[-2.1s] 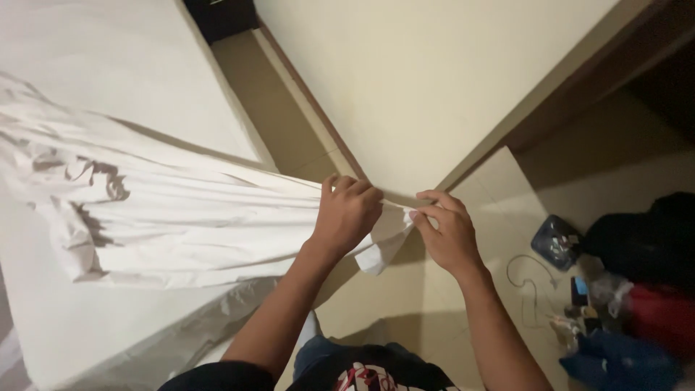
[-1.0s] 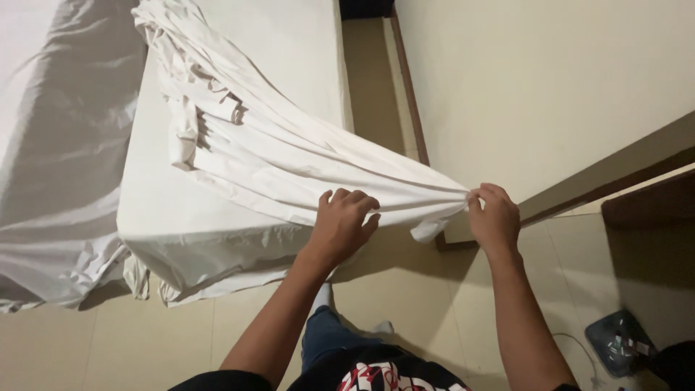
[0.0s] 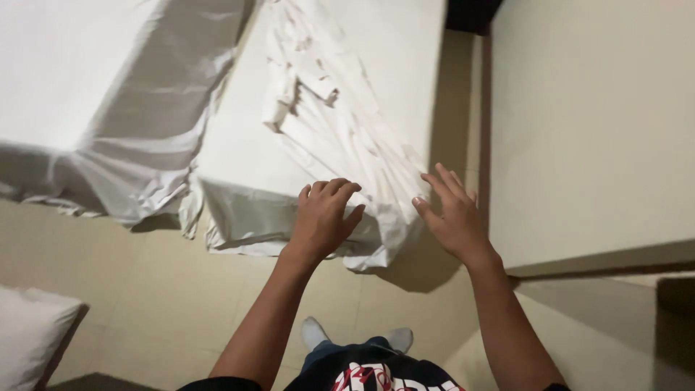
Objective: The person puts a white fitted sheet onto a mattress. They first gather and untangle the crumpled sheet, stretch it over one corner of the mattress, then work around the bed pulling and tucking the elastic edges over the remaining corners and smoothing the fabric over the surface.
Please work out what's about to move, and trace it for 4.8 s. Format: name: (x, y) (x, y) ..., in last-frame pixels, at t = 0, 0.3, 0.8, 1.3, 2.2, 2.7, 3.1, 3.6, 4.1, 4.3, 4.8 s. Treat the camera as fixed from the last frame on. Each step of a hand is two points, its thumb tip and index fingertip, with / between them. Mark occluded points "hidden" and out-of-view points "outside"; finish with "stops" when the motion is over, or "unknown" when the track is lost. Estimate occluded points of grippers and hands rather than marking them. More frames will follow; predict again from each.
left hand: (359, 210)/(357, 190) (289, 212)/(281, 187) (222, 216)/(207, 180) (213, 188)/(195, 155) (100, 184)/(62, 158) (123, 160)/(94, 130) (179, 133)/(166, 99) (191, 133)/(187, 98) (211, 139)/(209, 106) (223, 136)/(221, 104) (257, 146)/(255, 118)
right hand: (415, 203)/(424, 176) (343, 200)/(353, 171) (275, 200)/(286, 165) (250, 171)/(257, 135) (123, 146)/(111, 107) (152, 125)/(153, 88) (210, 112)/(226, 79) (231, 124)/(253, 95) (255, 148)/(278, 124) (267, 144)/(290, 120) (292, 156)/(313, 134)

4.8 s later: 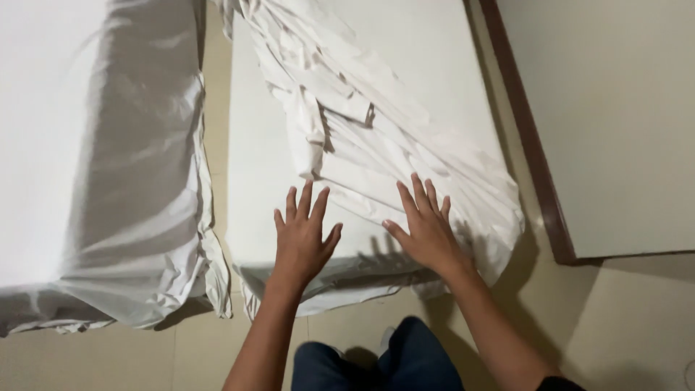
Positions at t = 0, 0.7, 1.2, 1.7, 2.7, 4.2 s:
crumpled white bed sheet: (369, 128) (369, 128) (408, 172) (407, 163) (405, 170) (402, 182)
left hand: (339, 227)/(325, 189) (356, 226)/(353, 206) (355, 229)/(357, 213) (351, 226)/(351, 220) (351, 235)/(351, 232) (311, 254)/(316, 244)
right hand: (385, 224)/(402, 184) (372, 212)/(382, 193) (369, 233)/(367, 230) (385, 216)/(390, 216) (377, 251)/(377, 241) (360, 259)/(361, 253)

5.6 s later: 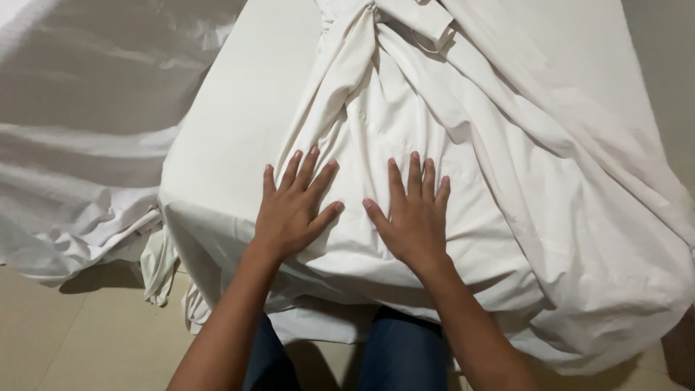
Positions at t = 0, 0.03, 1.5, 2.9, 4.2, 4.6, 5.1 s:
crumpled white bed sheet: (462, 147) (462, 147) (462, 147) (462, 147) (448, 126) (448, 129) (439, 122)
left hand: (341, 206)/(332, 162) (341, 206)/(332, 162) (265, 152)/(282, 118) (259, 152)/(270, 129) (258, 141)/(263, 131) (274, 126)/(285, 108) (258, 120)/(262, 102)
right hand: (366, 202)/(394, 160) (366, 202)/(393, 160) (282, 166)/(319, 138) (299, 164)/(313, 158) (278, 166)/(305, 133) (293, 163)/(321, 127) (290, 167)/(318, 135)

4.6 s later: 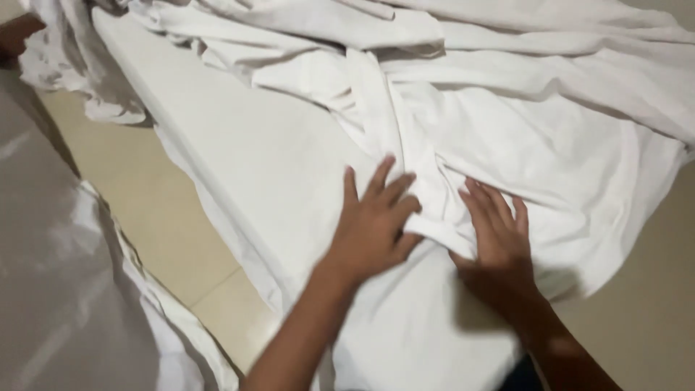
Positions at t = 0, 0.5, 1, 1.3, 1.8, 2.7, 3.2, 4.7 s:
crumpled white bed sheet: (467, 103) (453, 93) (469, 112) (477, 120) (515, 136) (508, 169) (515, 179) (534, 183)
left hand: (417, 236)/(414, 210) (409, 247)/(399, 227) (399, 239)/(398, 220) (391, 249)/(393, 232) (387, 293)/(403, 266) (374, 375)/(371, 370) outside outside/(454, 358)
right hand: (452, 248)/(463, 192) (458, 255)/(461, 202) (462, 250)/(454, 205) (480, 270)/(458, 215) (484, 286)/(456, 252) (503, 340)/(501, 348) (529, 353)/(517, 348) (496, 390)/(488, 350)

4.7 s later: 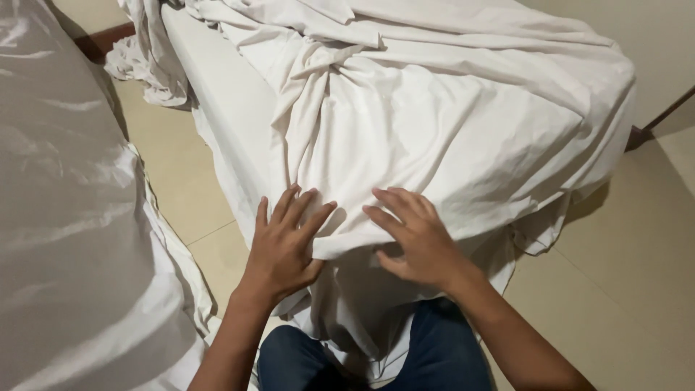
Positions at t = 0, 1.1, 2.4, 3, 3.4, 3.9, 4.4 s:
left hand: (319, 260)/(334, 203) (319, 226)/(342, 188) (288, 268)/(326, 234) (358, 243)/(348, 181) (376, 234)/(364, 188) (374, 243)/(372, 216) (390, 230)/(388, 222)
right hand: (377, 254)/(364, 208) (382, 205)/(379, 171) (383, 284)/(332, 247) (370, 225)/(375, 170) (380, 213)/(380, 173) (434, 213)/(431, 194) (449, 208)/(444, 202)

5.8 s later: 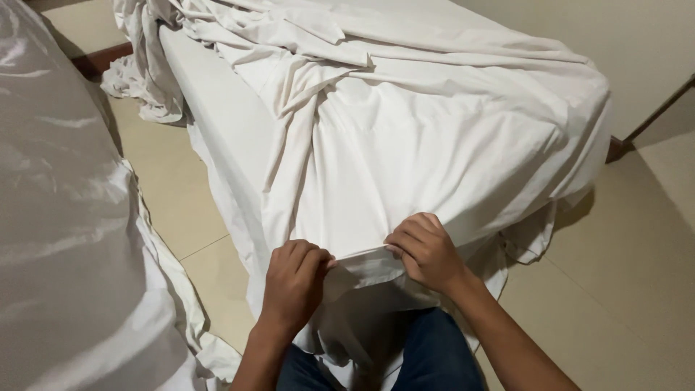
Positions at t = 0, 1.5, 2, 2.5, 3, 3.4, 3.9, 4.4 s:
crumpled white bed sheet: (391, 114) (358, 122) (347, 129) (373, 115) (383, 113) (375, 116) (373, 121) (381, 133)
left hand: (334, 261)/(326, 259) (246, 235)/(240, 236) (240, 254)/(233, 251) (323, 212)/(322, 185) (330, 201)/(326, 195) (310, 209)/(303, 205) (318, 260)/(317, 246) (323, 262)/(317, 257)
right hand: (393, 244)/(390, 242) (268, 187)/(264, 182) (242, 204)/(233, 188) (357, 193)/(359, 168) (359, 198)/(366, 195) (343, 204)/(347, 202) (365, 237)/(361, 233) (355, 263)/(357, 255)

